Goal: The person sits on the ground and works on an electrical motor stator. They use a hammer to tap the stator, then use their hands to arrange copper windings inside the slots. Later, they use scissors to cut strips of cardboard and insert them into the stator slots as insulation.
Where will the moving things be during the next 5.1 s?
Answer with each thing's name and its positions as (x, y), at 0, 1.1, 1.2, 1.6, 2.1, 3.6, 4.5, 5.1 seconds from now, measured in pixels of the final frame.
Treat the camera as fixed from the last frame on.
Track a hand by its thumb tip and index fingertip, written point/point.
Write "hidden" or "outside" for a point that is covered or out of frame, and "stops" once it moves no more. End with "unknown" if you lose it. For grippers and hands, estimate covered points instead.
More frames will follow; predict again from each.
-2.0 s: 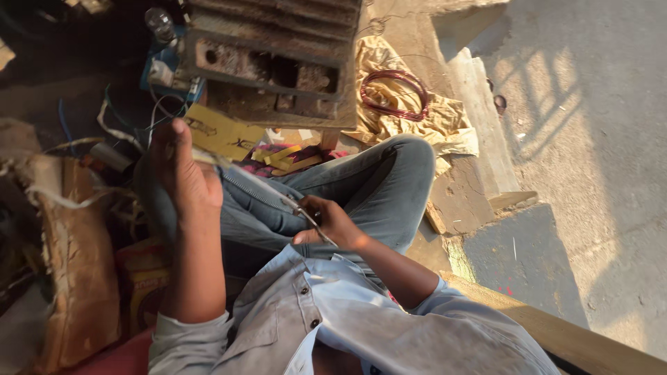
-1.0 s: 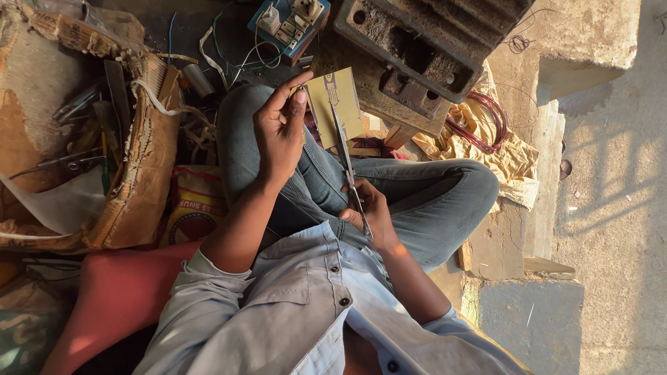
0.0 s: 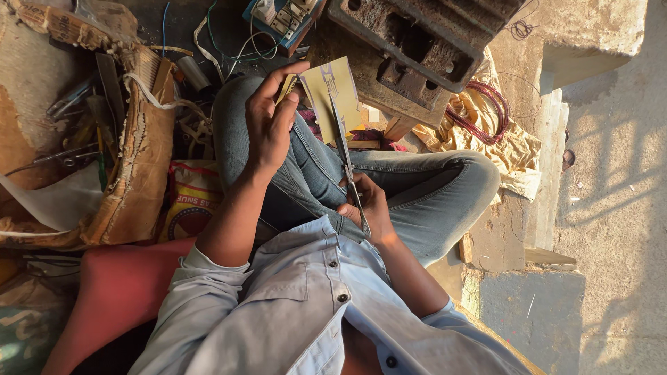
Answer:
large metal scissors: (348, 171) (348, 168) (351, 170) (383, 163) (375, 168) (333, 168) (338, 169) (340, 173)
yellow cardboard piece: (331, 99) hidden hidden hidden hidden (312, 97) (329, 104) (338, 104)
left hand: (298, 89)/(304, 67) (308, 84)/(302, 60) (320, 96)/(316, 78) (339, 122)/(336, 121) (319, 127)/(327, 119) (312, 137)/(287, 82) (325, 145)/(300, 82) (330, 149)/(311, 82)
right hand: (338, 214)/(342, 188) (338, 211)/(342, 186) (341, 212)/(345, 187) (367, 203)/(373, 179) (360, 207)/(367, 183) (322, 212)/(327, 182) (327, 216)/(330, 185) (331, 223)/(331, 186)

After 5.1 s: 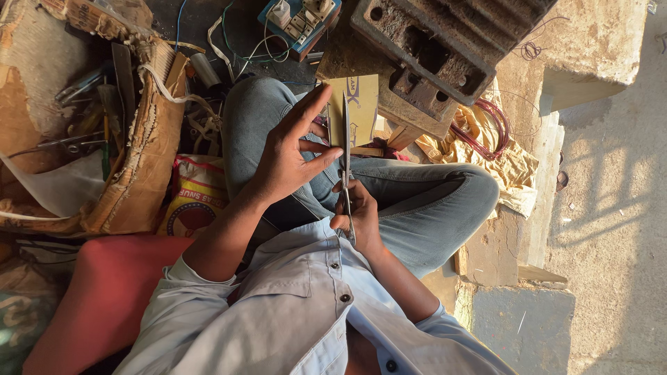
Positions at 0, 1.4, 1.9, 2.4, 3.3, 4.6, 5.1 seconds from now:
large metal scissors: (346, 177) (353, 169) (334, 179) (333, 180) (351, 181) (352, 171) (352, 171)
yellow cardboard piece: (351, 109) (362, 138) (344, 146) (344, 146) (334, 106) (347, 99) (349, 100)
left hand: (339, 153)/(328, 86) (351, 156)/(347, 107) (313, 115)/(351, 99) (308, 112)/(355, 106) (313, 79)/(337, 63) (343, 137)/(337, 105) (344, 138)/(341, 105)
right hand: (334, 226)/(335, 190) (342, 221)/(341, 190) (342, 225)/(327, 205) (333, 227)/(328, 205) (344, 226)/(348, 201) (341, 214)/(344, 192) (342, 214)/(344, 191)

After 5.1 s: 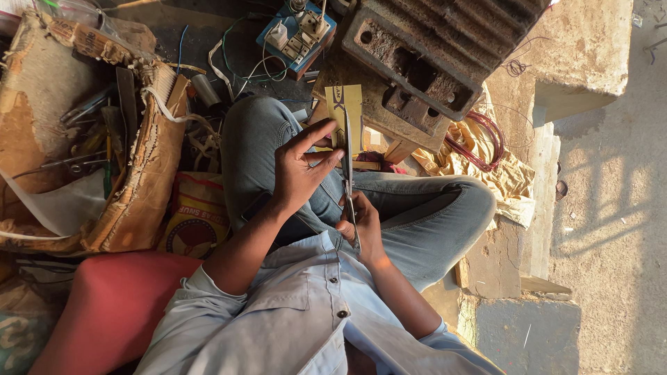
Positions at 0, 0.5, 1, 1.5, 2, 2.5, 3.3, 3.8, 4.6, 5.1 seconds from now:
large metal scissors: (349, 185) (349, 183) (355, 185) (354, 184) (356, 180) (361, 180) (355, 183) (349, 186) (362, 192) (368, 186)
yellow cardboard piece: (344, 117) (347, 117) (359, 131) (356, 134) (359, 149) (362, 160) (345, 165) (339, 172) (324, 153) (319, 166)
left hand: (340, 153)/(336, 122) (343, 147)/(337, 111) (352, 159)/(348, 121) (349, 152)/(346, 117) (354, 166)/(353, 132) (356, 176)/(357, 141) (340, 146)/(344, 119) (336, 149)/(346, 146) (325, 144)/(329, 140) (338, 179)/(331, 158)
right hand: (340, 228)/(341, 205) (339, 228)/(340, 207) (344, 226)/(343, 205) (338, 225)/(344, 205) (348, 226)/(346, 204) (349, 226)/(350, 204) (346, 232)/(344, 208) (359, 239)/(339, 215) (367, 241)/(351, 215) (360, 233)/(356, 204)

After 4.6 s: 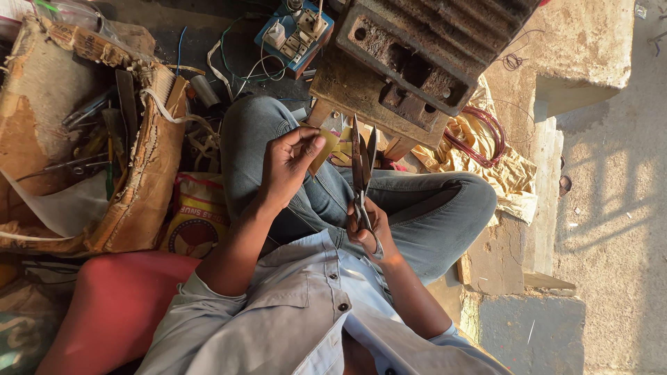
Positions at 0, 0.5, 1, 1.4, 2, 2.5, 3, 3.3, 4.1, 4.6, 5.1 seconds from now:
large metal scissors: (361, 190) (367, 183) (358, 179) (359, 183) (351, 185) (351, 184) (337, 187) (341, 181) stops
yellow cardboard piece: (322, 151) (317, 164) (293, 99) (237, 50) (237, 50) (236, 23) (279, 95) (314, 112) (330, 121) stops
left hand: (322, 142)/(327, 138) (336, 177)/(328, 156) (328, 163)/(329, 154) (242, 63)/(235, 53) (238, 63)/(223, 32) (251, 24)/(230, 23) (310, 128)/(290, 97) (325, 149)/(312, 109) (332, 158)/(325, 114) (332, 161)/(325, 116) (336, 162)/(329, 117)
right hand: (366, 238)/(350, 213) (359, 230)/(355, 202) (338, 217)/(349, 200) (340, 216)/(352, 202) (339, 210)/(357, 198) (338, 210)/(354, 200) (324, 227)/(334, 202) (327, 222)/(336, 198) (327, 226)/(335, 202) (330, 231)/(336, 201) (334, 234)/(336, 202)

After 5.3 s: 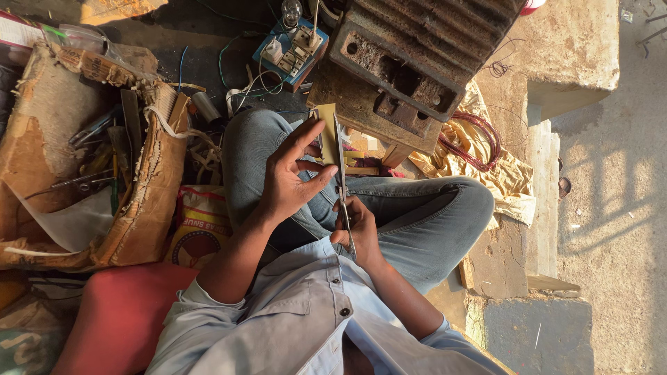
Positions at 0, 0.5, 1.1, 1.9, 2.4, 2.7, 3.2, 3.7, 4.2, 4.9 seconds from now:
large metal scissors: (343, 192) (348, 187) (352, 181) (355, 177) (352, 183) (343, 195) stops
yellow cardboard piece: (327, 135) (340, 144) (348, 151) (350, 167) (326, 147) (311, 131) (320, 136) (318, 137) (319, 137) (329, 145)
left hand: (334, 170)/(322, 124) (341, 178)/(334, 132) (349, 185)/(342, 137) (350, 197)/(347, 151) (331, 179)/(312, 131) (321, 161)/(300, 119) (330, 167)/(316, 124) (327, 170)/(309, 115) (328, 170)/(309, 115) (336, 180)/(322, 122)
right hand: (335, 241)/(335, 211) (335, 233)/(339, 207) (337, 226)/(341, 202) (347, 220)/(344, 199) (341, 225)/(345, 204) (338, 241)/(341, 218) (336, 240)/(339, 213) (335, 239)/(337, 216) (338, 241)/(336, 217) (336, 235)/(335, 210)

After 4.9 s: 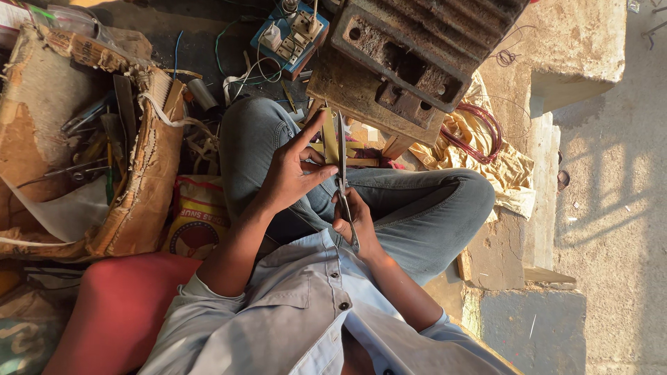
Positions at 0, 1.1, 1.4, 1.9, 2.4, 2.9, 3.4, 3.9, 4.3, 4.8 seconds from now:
large metal scissors: (342, 185) (346, 180) (346, 183) (349, 181) (351, 178) (350, 178) (349, 180) (347, 198) (345, 203) (347, 204)
yellow cardboard piece: (329, 135) (339, 152) (340, 154) (343, 160) (346, 166) (345, 171) (339, 163) (285, 149) (259, 151) (259, 146)
left hand: (335, 171)/(322, 112) (343, 183)/(334, 122) (344, 187)/(335, 127) (346, 193)/(338, 135) (348, 196)/(343, 138) (346, 201)/(344, 144) (341, 193)/(335, 133) (299, 155)/(281, 115) (264, 134)/(272, 119) (232, 129)/(258, 116)
right hand: (335, 228)/(334, 202) (345, 229)/(336, 205) (343, 228)/(336, 206) (348, 227)/(340, 202) (347, 228)/(338, 199) (346, 220)/(339, 201) (342, 213)/(344, 198) (347, 239)/(365, 208) (368, 243)/(362, 201) (338, 150)/(332, 137)

